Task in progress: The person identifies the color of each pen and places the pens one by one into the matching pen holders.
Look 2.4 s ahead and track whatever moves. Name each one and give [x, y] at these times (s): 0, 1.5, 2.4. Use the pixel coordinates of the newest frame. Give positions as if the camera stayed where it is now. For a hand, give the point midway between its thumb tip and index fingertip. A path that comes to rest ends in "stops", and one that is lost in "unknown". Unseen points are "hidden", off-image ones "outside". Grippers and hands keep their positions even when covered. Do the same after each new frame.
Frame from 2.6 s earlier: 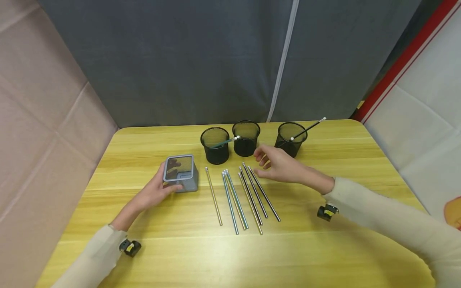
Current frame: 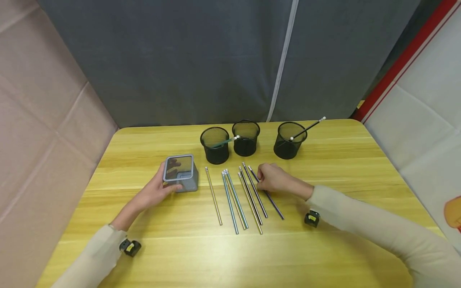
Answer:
black pencil with white eraser: [267, 194] [267, 186] [267, 172]
right hand: [261, 184] [262, 176] [263, 162]

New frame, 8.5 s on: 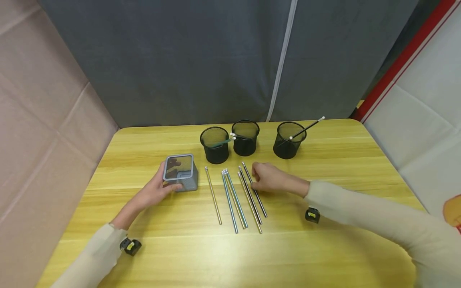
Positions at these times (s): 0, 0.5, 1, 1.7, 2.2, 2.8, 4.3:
black pencil with white eraser: [255, 190] [258, 188] [259, 188] [260, 188] [260, 183] [260, 175] [258, 149]
right hand: [253, 182] [255, 183] [255, 184] [255, 183] [256, 178] [257, 170] [258, 147]

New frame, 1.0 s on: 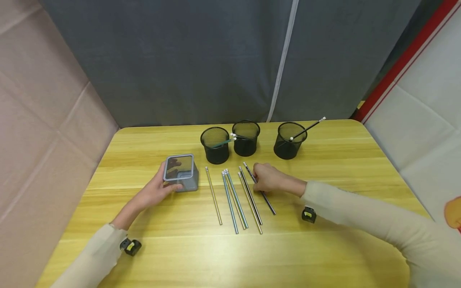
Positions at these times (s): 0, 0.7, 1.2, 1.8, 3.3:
black pencil with white eraser: [259, 189] [261, 188] [261, 184] [260, 175] [259, 150]
right hand: [256, 184] [256, 183] [257, 179] [257, 171] [259, 147]

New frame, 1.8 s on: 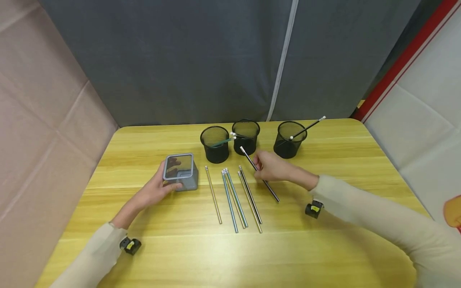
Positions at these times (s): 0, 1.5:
black pencil with white eraser: [260, 174] [259, 149]
right hand: [257, 170] [258, 147]

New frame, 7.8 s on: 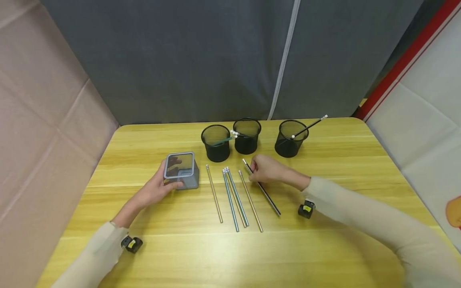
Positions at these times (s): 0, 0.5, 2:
black pencil with white eraser: [261, 187] [263, 183] [262, 157]
right hand: [253, 176] [257, 169] [261, 147]

